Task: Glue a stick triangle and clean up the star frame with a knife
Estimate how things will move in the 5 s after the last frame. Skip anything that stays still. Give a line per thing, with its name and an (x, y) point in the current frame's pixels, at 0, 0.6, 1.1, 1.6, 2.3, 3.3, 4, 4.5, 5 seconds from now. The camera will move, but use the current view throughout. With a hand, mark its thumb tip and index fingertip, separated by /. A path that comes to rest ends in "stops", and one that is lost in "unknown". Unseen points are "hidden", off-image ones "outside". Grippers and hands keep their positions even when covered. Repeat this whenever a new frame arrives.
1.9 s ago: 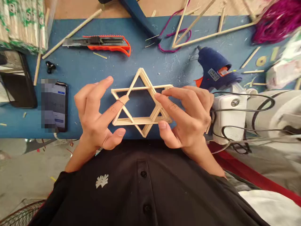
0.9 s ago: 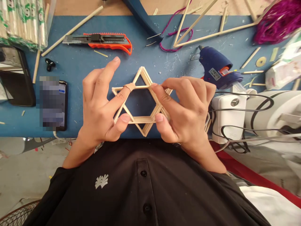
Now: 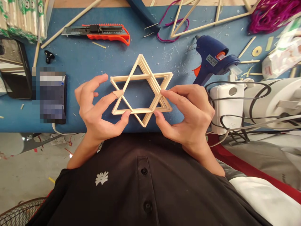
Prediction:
wooden stick star frame: (141, 92) (141, 92) (141, 93) (141, 91) (140, 92) (131, 105) (132, 124) (140, 130) (131, 119)
left hand: (126, 113)/(120, 93) (126, 113)/(125, 93) (135, 109)/(130, 82) (135, 110)/(133, 81) (121, 102)/(115, 83) (114, 129)/(97, 93) (117, 133)/(107, 111) (123, 133)/(121, 116) (116, 128)/(108, 110)
right hand: (157, 109)/(157, 94) (155, 109)/(157, 94) (144, 110)/(147, 83) (145, 109)/(149, 82) (153, 103)/(161, 83) (147, 129)/(151, 98) (142, 138)/(147, 111) (136, 147)/(157, 93) unknown

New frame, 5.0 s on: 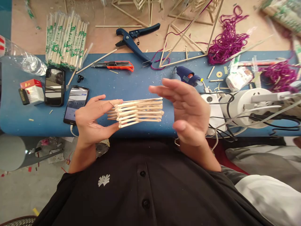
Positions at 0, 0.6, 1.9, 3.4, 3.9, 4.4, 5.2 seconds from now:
wooden stick star frame: (137, 112) (124, 95) (127, 107) (139, 106) stops
left hand: (126, 121)/(124, 103) (113, 120)/(112, 117) (112, 125)/(105, 117) unknown

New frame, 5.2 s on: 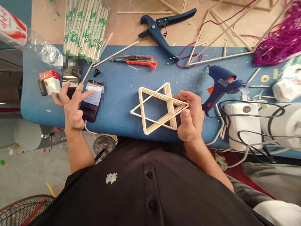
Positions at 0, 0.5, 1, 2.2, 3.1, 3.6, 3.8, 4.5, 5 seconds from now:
wooden stick star frame: (158, 109) (158, 108) (158, 108) (146, 108) (142, 108) (144, 108) (147, 108) (158, 115) (158, 111)
orange utility knife: (135, 60) (135, 60) (135, 60) (135, 60) (131, 59) (160, 54) (201, 88) (202, 122) (200, 141)
right hand: (183, 112)/(180, 92) (183, 112)/(180, 92) (174, 118)/(179, 93) (149, 137)/(171, 97) (135, 66)/(140, 61) (170, 72)/(163, 66) (189, 104)/(187, 96) (186, 126)/(189, 119) (192, 143)/(194, 135)

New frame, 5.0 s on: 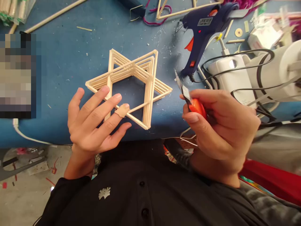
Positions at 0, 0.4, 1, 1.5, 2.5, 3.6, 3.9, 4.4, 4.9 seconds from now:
wooden stick star frame: (130, 87) (130, 87) (131, 108) (125, 146) (130, 156) (125, 165) (126, 170) (126, 166) (126, 163)
orange utility knife: (192, 102) (186, 124) (193, 116) (198, 153) (208, 178) (197, 187) (200, 189) (230, 163) (192, 183)
left hand: (119, 122)/(109, 112) (128, 121)/(119, 100) (131, 134)/(109, 111) (123, 195)/(96, 145) (128, 184)/(107, 160) (120, 190)/(115, 173) (120, 197)/(114, 176) (114, 184)/(111, 151) (112, 182)/(112, 149)
right hand: (181, 116)/(181, 103) (176, 126)/(173, 118) (162, 123)/(173, 92) (162, 156)/(159, 125) (186, 171)/(186, 153) (170, 176)/(185, 165) (172, 174)/(190, 169) (200, 147)/(213, 150) (168, 175)/(183, 165)

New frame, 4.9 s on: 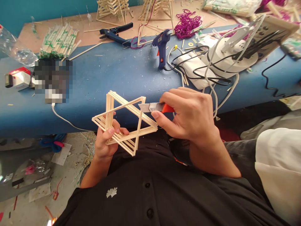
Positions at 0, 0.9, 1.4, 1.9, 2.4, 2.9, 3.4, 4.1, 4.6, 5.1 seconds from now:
orange utility knife: (164, 108) (180, 93) (169, 103) (162, 103) (156, 103) (159, 102) (162, 105) (160, 107) (168, 79) (165, 98)
left hand: (114, 128)/(114, 115) (115, 129)/(112, 122) (122, 129)/(114, 128) (116, 125)/(110, 115) (114, 126)/(107, 114) (116, 129)/(110, 118) (112, 128)/(112, 114) (115, 130)/(117, 114) (113, 126)/(114, 112) (119, 126)/(111, 119)
right hand: (150, 111)/(165, 113) (162, 95)/(171, 99) (149, 99)/(150, 105) unknown

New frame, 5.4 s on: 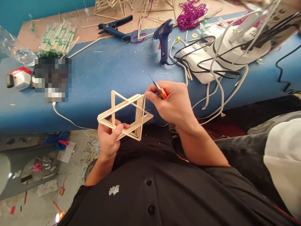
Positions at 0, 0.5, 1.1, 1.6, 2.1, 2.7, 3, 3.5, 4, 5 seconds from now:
wooden stick star frame: (126, 116) (128, 118) (126, 117) (126, 118) (125, 118) (125, 118) (124, 121) (126, 119) (129, 119) (134, 125)
orange utility knife: (161, 92) (166, 81) (162, 103) (161, 102) (161, 102) (161, 101) (173, 81) (172, 96) (165, 85) (151, 100)
left hand: (123, 123)/(113, 119) (121, 124)/(116, 114) (120, 126)/(117, 124) (122, 128)/(119, 128) (121, 129)/(119, 129) (120, 128)/(115, 129) (119, 129)/(115, 130) (124, 129)/(118, 131) (124, 126)/(117, 126) (111, 136)/(123, 120)
right hand: (147, 94)/(149, 99) (152, 82)/(155, 89) (160, 89)/(167, 108) (158, 90)/(165, 109) (158, 91)/(164, 108) (159, 87)/(166, 105) (168, 73)/(174, 93) (150, 100)/(152, 106) (150, 94)/(154, 100) (133, 107)/(133, 102)

